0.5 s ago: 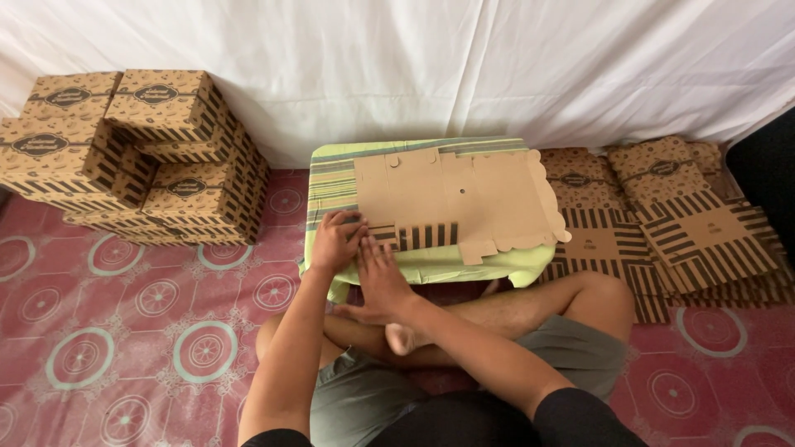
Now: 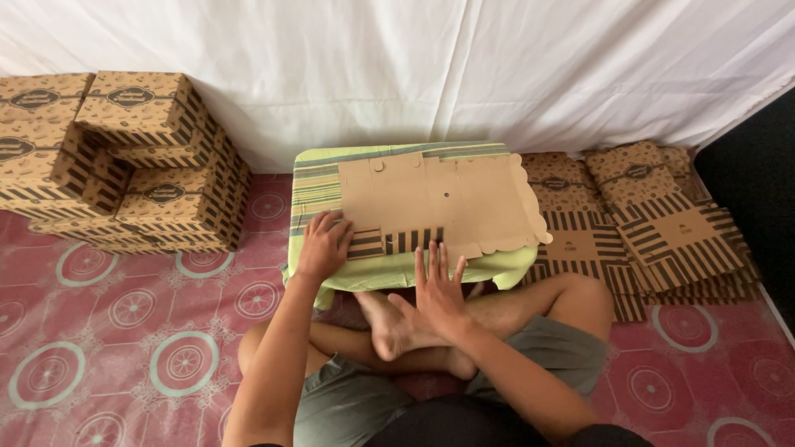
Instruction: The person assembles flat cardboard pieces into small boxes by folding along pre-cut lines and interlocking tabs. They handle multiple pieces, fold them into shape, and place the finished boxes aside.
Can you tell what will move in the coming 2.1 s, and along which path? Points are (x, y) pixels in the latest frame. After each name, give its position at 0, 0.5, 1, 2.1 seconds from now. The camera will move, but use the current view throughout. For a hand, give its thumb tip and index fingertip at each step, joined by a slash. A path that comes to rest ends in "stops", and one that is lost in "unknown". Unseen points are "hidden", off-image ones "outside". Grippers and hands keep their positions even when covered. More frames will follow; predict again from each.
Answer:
flat brown cardboard box blank: (434, 205) (433, 203) (423, 180) (424, 182)
left hand: (351, 234)/(349, 223) (359, 242)/(355, 221) (380, 249)/(374, 235) (374, 234)/(372, 215)
right hand: (388, 299)/(420, 248) (415, 251)/(423, 219) (441, 204)/(440, 190) (370, 353)/(363, 311)

